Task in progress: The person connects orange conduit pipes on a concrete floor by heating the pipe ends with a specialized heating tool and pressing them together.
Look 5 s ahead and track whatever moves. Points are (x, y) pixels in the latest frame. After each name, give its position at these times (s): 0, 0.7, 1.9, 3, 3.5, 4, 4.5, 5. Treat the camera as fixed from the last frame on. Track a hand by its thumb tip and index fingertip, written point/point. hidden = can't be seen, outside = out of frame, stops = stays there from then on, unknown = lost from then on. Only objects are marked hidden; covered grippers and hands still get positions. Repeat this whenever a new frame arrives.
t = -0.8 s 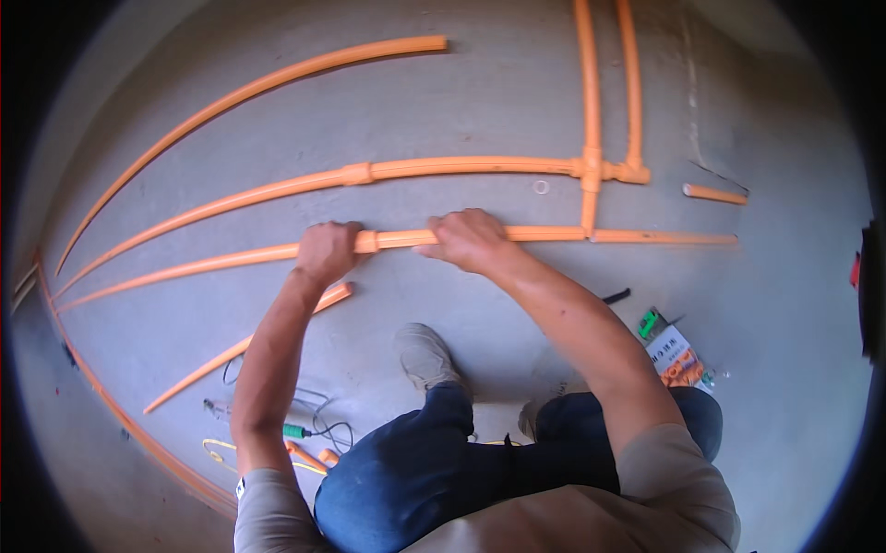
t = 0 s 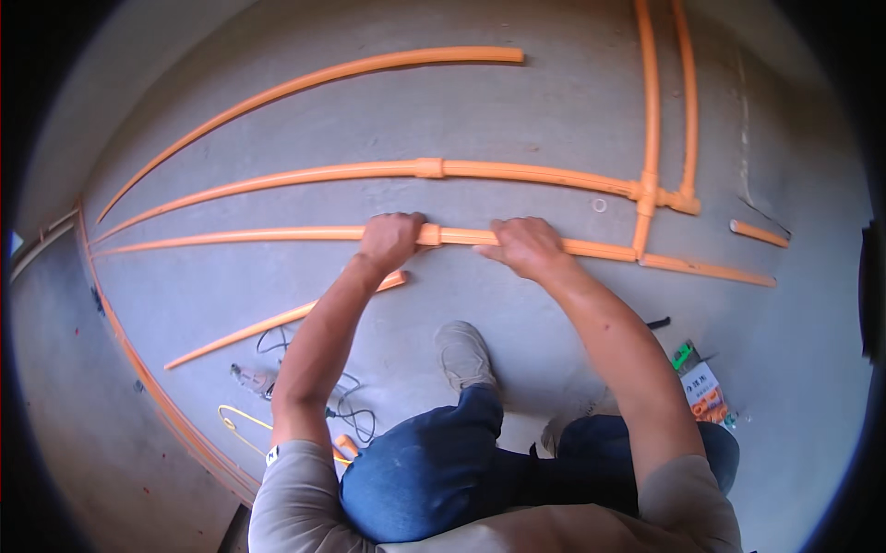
long orange pipe with coupling: (429, 235) (418, 236) (416, 227) (421, 226) (407, 226) (420, 225) (418, 239) (418, 239)
left hand: (416, 236)/(414, 225) (423, 244)/(411, 220) (412, 233)/(406, 211) (419, 238)/(411, 208) (410, 241)/(402, 209) (419, 241)/(408, 208) outside/(477, 532) outside
right hand: (477, 248)/(503, 237) (478, 248)/(497, 237) (619, 255)/(621, 240) (625, 255)/(625, 236) (642, 254)/(644, 226) (673, 266)/(673, 244) (685, 516)/(716, 479) outside/(634, 543)

